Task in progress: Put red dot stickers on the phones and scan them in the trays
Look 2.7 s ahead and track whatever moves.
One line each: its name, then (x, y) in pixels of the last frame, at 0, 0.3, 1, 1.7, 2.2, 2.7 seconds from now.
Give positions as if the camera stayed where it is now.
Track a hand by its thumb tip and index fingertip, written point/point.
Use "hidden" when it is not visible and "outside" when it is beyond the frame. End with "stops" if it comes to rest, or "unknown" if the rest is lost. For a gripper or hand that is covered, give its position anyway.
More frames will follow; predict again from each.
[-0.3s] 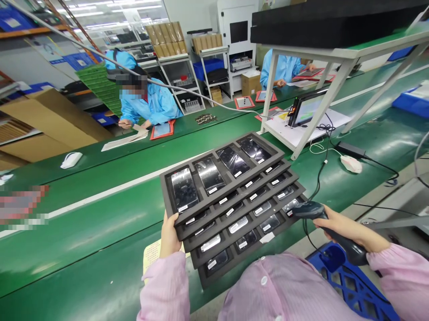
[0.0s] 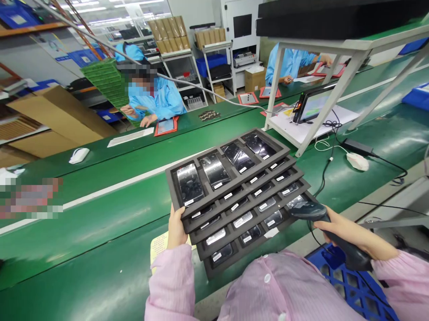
black handheld barcode scanner: (330, 230) (311, 242) (286, 265) (251, 278) (350, 199) hidden
right hand: (310, 221)/(308, 207) (292, 234)/(291, 216) (267, 255)/(270, 236) (235, 273)/(238, 254) (325, 192)/(341, 178) unknown

